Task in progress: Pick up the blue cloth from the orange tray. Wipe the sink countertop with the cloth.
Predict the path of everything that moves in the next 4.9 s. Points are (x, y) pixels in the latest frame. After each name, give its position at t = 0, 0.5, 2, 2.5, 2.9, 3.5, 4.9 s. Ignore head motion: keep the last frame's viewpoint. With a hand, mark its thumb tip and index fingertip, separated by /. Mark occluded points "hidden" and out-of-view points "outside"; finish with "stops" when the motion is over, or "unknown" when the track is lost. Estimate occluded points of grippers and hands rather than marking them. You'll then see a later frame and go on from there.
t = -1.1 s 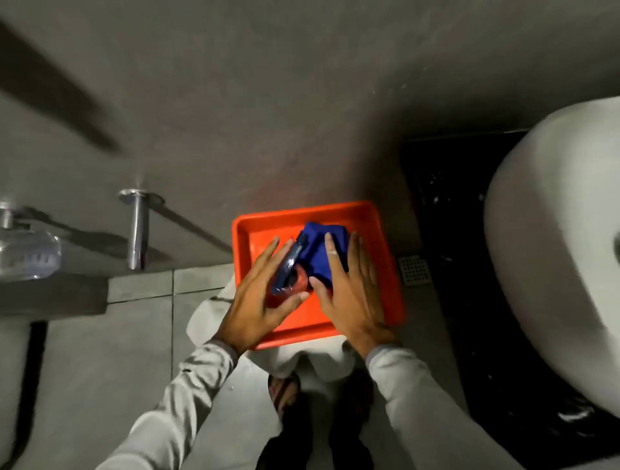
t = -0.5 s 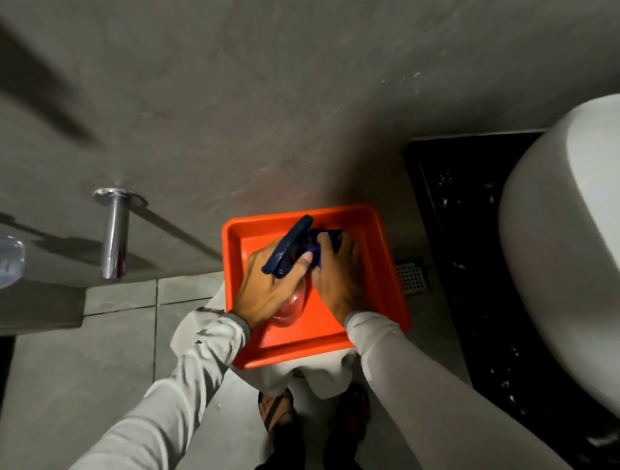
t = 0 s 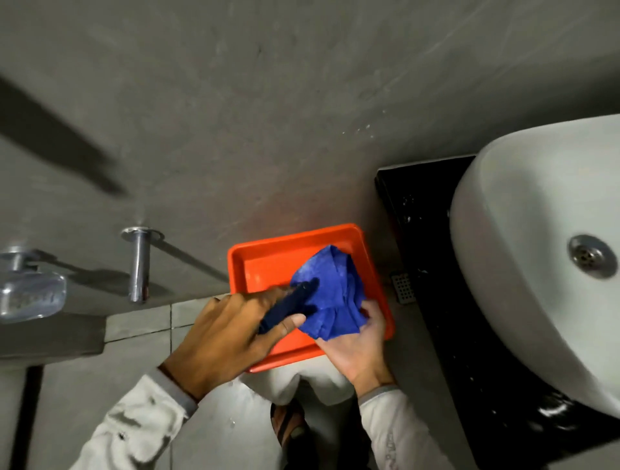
blue cloth: (331, 293) (331, 288) (370, 271) (424, 213) (437, 262) (429, 235) (512, 402)
clear spray bottle with dark blue trigger: (283, 310) (291, 320) hidden (291, 288) stops
left hand: (304, 319)/(304, 277) (320, 319)/(284, 324) (315, 248)/(341, 224) (444, 221)/(435, 204) (445, 263)/(436, 234) (440, 234)/(429, 210) (506, 375)/(491, 334)
right hand: (349, 293)/(324, 274) (354, 290)/(327, 274) (513, 311)/(582, 242) outside outside (586, 379)/(612, 278) (601, 386)/outside

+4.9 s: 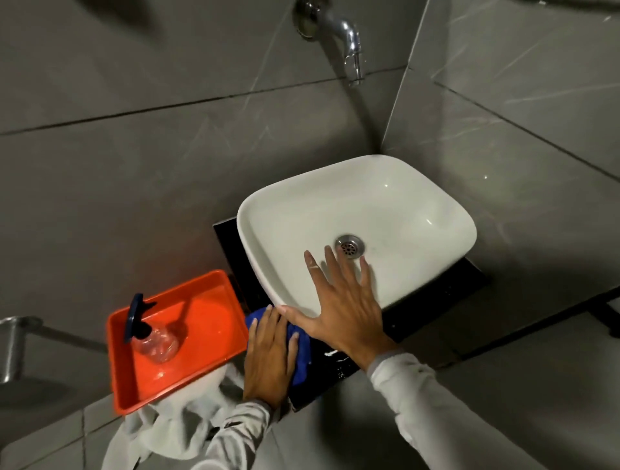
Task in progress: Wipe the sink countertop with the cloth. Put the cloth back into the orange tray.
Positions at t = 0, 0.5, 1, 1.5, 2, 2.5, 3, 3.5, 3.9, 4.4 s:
blue cloth: (281, 344) (299, 370) (340, 357) (434, 279) (393, 322) (466, 269) (382, 327) (282, 337) (238, 321) (199, 265)
left hand: (291, 331)/(284, 309) (250, 319)/(255, 298) (318, 294)/(332, 256) (316, 288)/(329, 253) (315, 290)/(325, 255) (314, 288)/(327, 254) (321, 288)/(329, 247) (180, 327)/(167, 293) (126, 332)/(116, 299) (101, 331)/(83, 294)
right hand: (283, 306)/(312, 251) (312, 322)/(316, 305) (319, 365)/(318, 335) (438, 274)/(452, 256) (376, 326)/(388, 308) (452, 268)/(465, 259) (368, 323)/(371, 323) (256, 358)/(265, 329) (229, 347)/(224, 307) (208, 279)/(202, 262)

